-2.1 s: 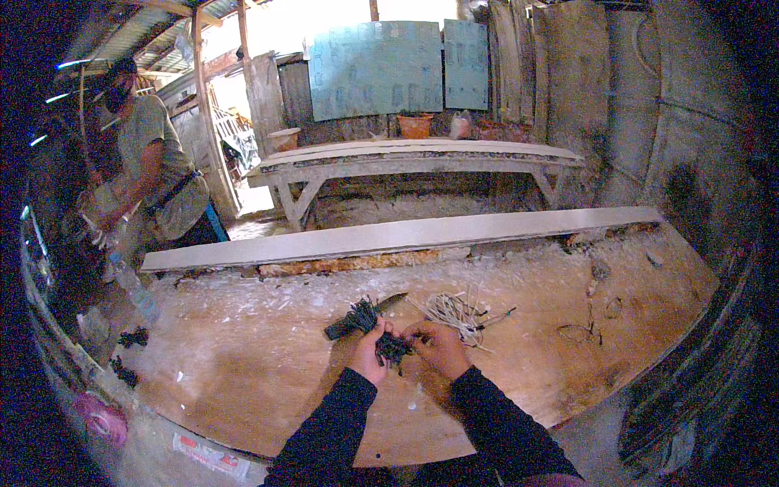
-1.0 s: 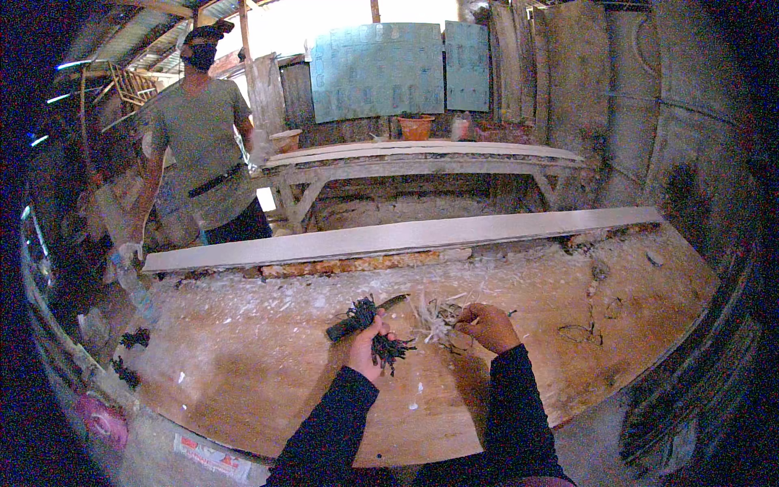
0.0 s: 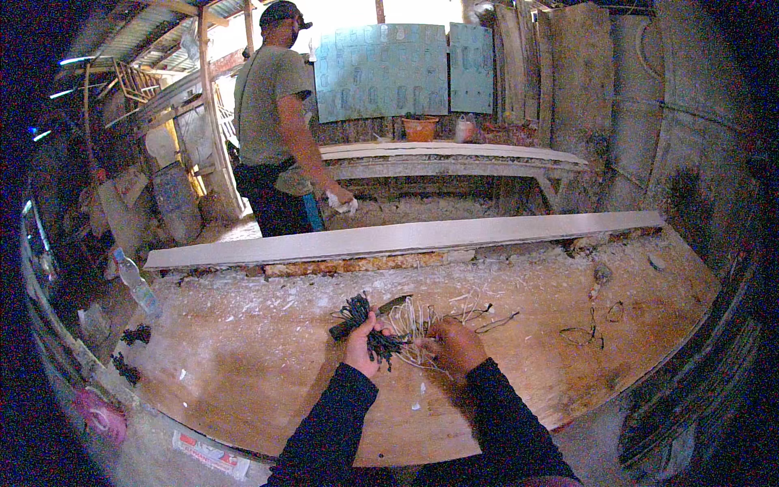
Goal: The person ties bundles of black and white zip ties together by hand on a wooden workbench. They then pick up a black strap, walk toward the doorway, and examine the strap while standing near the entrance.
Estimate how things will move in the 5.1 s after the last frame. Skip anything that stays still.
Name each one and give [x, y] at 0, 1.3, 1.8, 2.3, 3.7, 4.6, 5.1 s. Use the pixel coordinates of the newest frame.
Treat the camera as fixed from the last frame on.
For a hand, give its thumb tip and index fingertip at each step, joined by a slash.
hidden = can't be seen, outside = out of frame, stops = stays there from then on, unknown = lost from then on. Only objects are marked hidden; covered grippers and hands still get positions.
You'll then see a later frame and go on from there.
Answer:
bundle of black zip ties: [370, 329] [356, 326] [344, 318] [392, 335] [346, 316] [369, 323] [396, 332]
single black zip tie: hidden [422, 305] [423, 298] [408, 318] hidden hidden hidden
single black zip tie: hidden hidden hidden hidden [430, 327] [424, 301] [409, 319]
left hand: [370, 311]/[377, 310] [362, 313]/[365, 321] [345, 304]/[349, 312] [400, 324]/[409, 326] [344, 302]/[348, 309] [371, 308]/[379, 304] [402, 326]/[410, 328]
right hand: [422, 348]/[431, 336] [433, 323]/[431, 315] [436, 314]/[440, 300] [419, 329]/[420, 319] [431, 341]/[427, 334] [434, 322]/[439, 322] [420, 339]/[422, 339]

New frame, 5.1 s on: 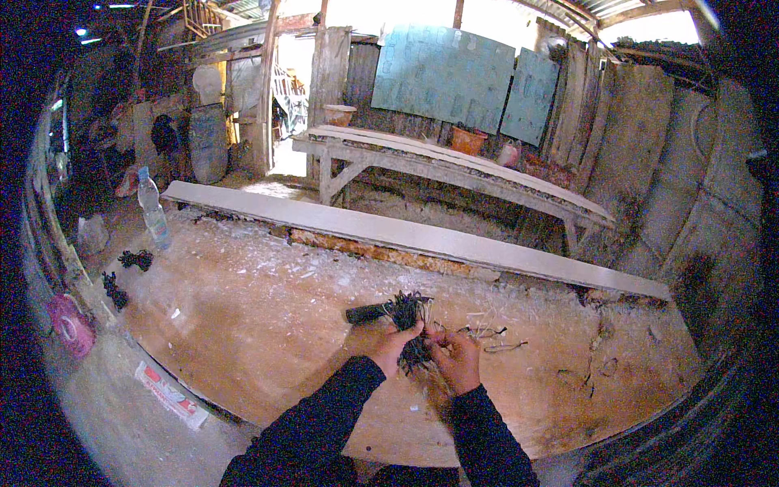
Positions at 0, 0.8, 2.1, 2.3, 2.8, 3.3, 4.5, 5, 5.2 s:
bundle of black zip ties: [410, 330] [372, 309] [385, 317] [388, 318] [384, 315] [367, 310] [411, 351] [388, 324] [392, 326]
left hand: [419, 326]/[425, 330] [372, 293]/[379, 296] [391, 303]/[395, 307] [395, 305]/[397, 309] [388, 304]/[392, 308] [370, 293]/[373, 297] [430, 350]/[424, 349] [398, 309]/[399, 316] [402, 313]/[402, 318]
right hand: [431, 343]/[433, 343] [455, 352]/[457, 349] [469, 331]/[471, 321] [465, 331]/[465, 324] [470, 342]/[479, 336] [481, 333]/[483, 327] [454, 333]/[459, 327] [469, 347]/[477, 339] [468, 338]/[471, 333]

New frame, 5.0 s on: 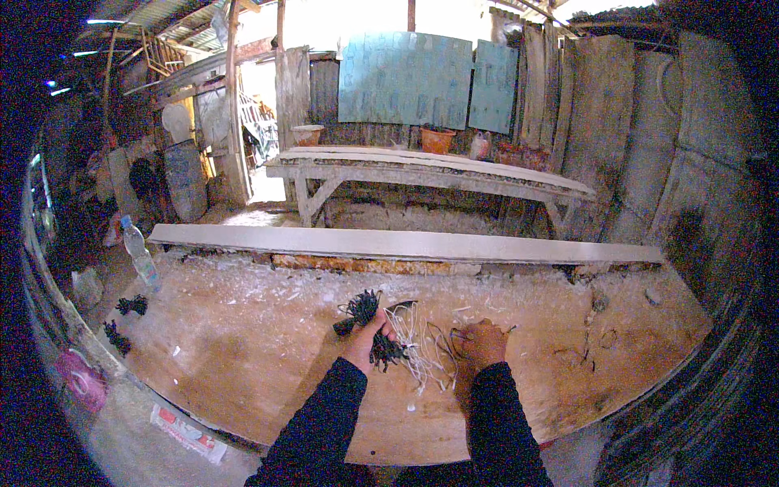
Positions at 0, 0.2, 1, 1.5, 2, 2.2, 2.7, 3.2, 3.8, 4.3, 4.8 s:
bundle of black zip ties: [375, 329] [379, 330] [406, 349] [395, 337] [380, 330] [382, 331] [379, 330] [381, 329] [389, 332] stops
single black zip tie: hidden hidden hidden hidden [436, 340] [435, 342] [432, 339] [421, 316] [411, 336] hidden hidden
left hand: [382, 312]/[384, 319] [386, 316]/[388, 320] [424, 352]/[416, 338] [410, 330]/[408, 326] [390, 315]/[393, 315] [392, 315]/[395, 317] [386, 316]/[390, 320] [390, 319]/[390, 317] [394, 319]/[404, 319] stops
right hand: [461, 339]/[468, 331] [457, 331]/[460, 325] [423, 340]/[427, 343] [448, 329]/[449, 327] [455, 349]/[459, 345] [453, 350]/[454, 347] [449, 345]/[453, 340] [442, 333]/[443, 325] [417, 345]/[418, 338] [408, 349]/[414, 344] [406, 358]/[416, 349]

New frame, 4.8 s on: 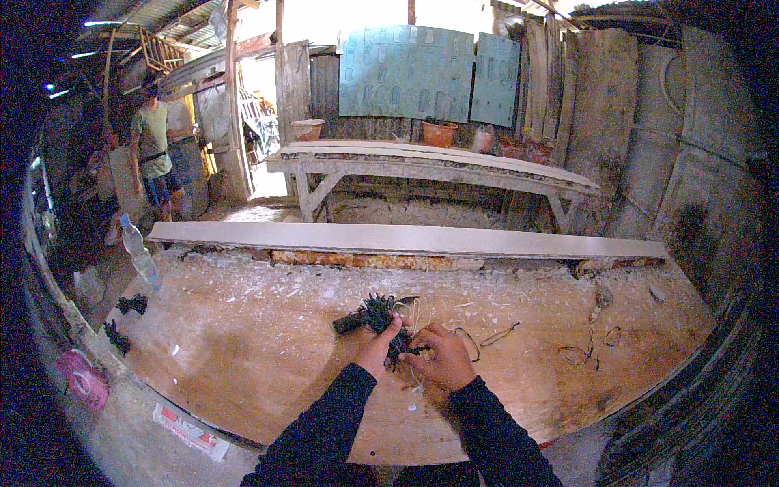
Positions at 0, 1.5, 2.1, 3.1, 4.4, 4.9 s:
bundle of black zip ties: [389, 331] [374, 329] [411, 353] [375, 329] [394, 337] [377, 329]
single black zip tie: [499, 334] [491, 330] [427, 341] hidden hidden hidden
single black zip tie: [467, 343] [467, 343] hidden [465, 346] [413, 337] hidden
left hand: [398, 318]/[399, 318] [387, 316]/[385, 320] [429, 348]/[428, 352] [380, 310]/[382, 319] [394, 316]/[412, 323] [371, 304]/[381, 315]
right hand: [406, 357]/[417, 347] [483, 334]/[489, 331] [429, 334]/[435, 334] [474, 363]/[479, 355] [420, 346]/[418, 340] [430, 333]/[432, 331]

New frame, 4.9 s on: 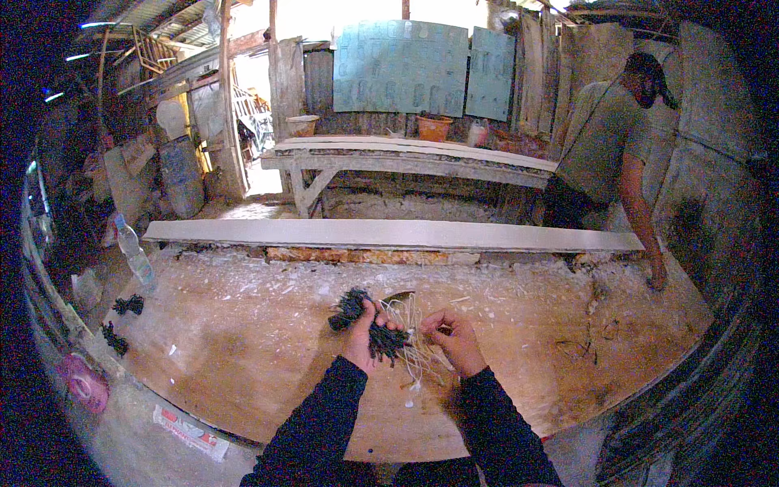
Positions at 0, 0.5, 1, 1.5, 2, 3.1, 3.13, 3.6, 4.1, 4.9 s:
bundle of black zip ties: [371, 325] [345, 314] [368, 323] [401, 342] [400, 340] [370, 322] [373, 323] [386, 330] [372, 322] [382, 329]
single white zip tie: hidden hidden [439, 323] [416, 322] [407, 324] hidden hidden hidden hidden hidden
single white zip tie: hidden hidden hidden hidden hidden [428, 312] [428, 312] [403, 329] hidden hidden
left hand: [365, 301]/[376, 311] [341, 292]/[348, 300] [377, 309]/[376, 312] [418, 336]/[414, 331] [414, 331]/[418, 330] [378, 307]/[382, 312] [381, 309]/[384, 313] [394, 315]/[416, 318] [380, 309]/[382, 316] [390, 312]/[403, 314]
right hand: [425, 329]/[427, 327] [431, 340]/[435, 324] [453, 327]/[461, 325] [422, 331]/[426, 332] [415, 336]/[415, 334] [431, 330]/[435, 329] [430, 329]/[433, 329] [414, 342]/[414, 336] [431, 327]/[432, 323] [425, 335]/[414, 326]

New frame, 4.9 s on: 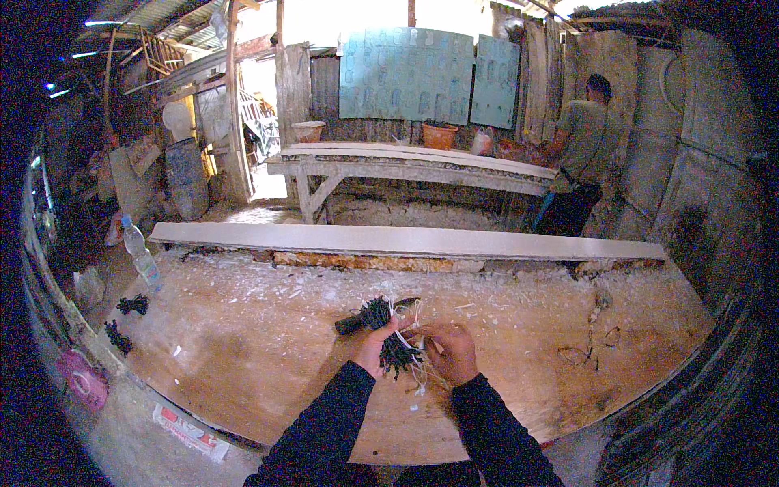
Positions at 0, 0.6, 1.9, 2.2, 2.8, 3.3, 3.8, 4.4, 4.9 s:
bundle of black zip ties: [387, 334] [383, 330] [366, 323] [376, 328] [405, 346] [364, 321] [347, 316] [356, 318] [404, 354]
loose bunch of white zip ties: [415, 346] [415, 346] [415, 346] [415, 346] [412, 342] [408, 338] [411, 341] [400, 331] [400, 331]
single white zip tie: hidden hidden hidden hidden hidden hidden [416, 338] [427, 333] [419, 359]
left hand: [395, 317]/[408, 319] [386, 312]/[403, 312] [373, 307]/[380, 304] [386, 315]/[387, 321] [428, 345]/[423, 340] [377, 308]/[379, 313] [353, 299]/[353, 310] [369, 307]/[366, 314] [422, 351]/[428, 349]
right hand: [430, 340]/[418, 331] [427, 344]/[419, 333] [417, 356]/[425, 354] [429, 338]/[432, 338] [426, 336]/[426, 336] [428, 346]/[431, 344] [429, 348]/[433, 346] [451, 323]/[454, 323] [432, 332]/[435, 333]

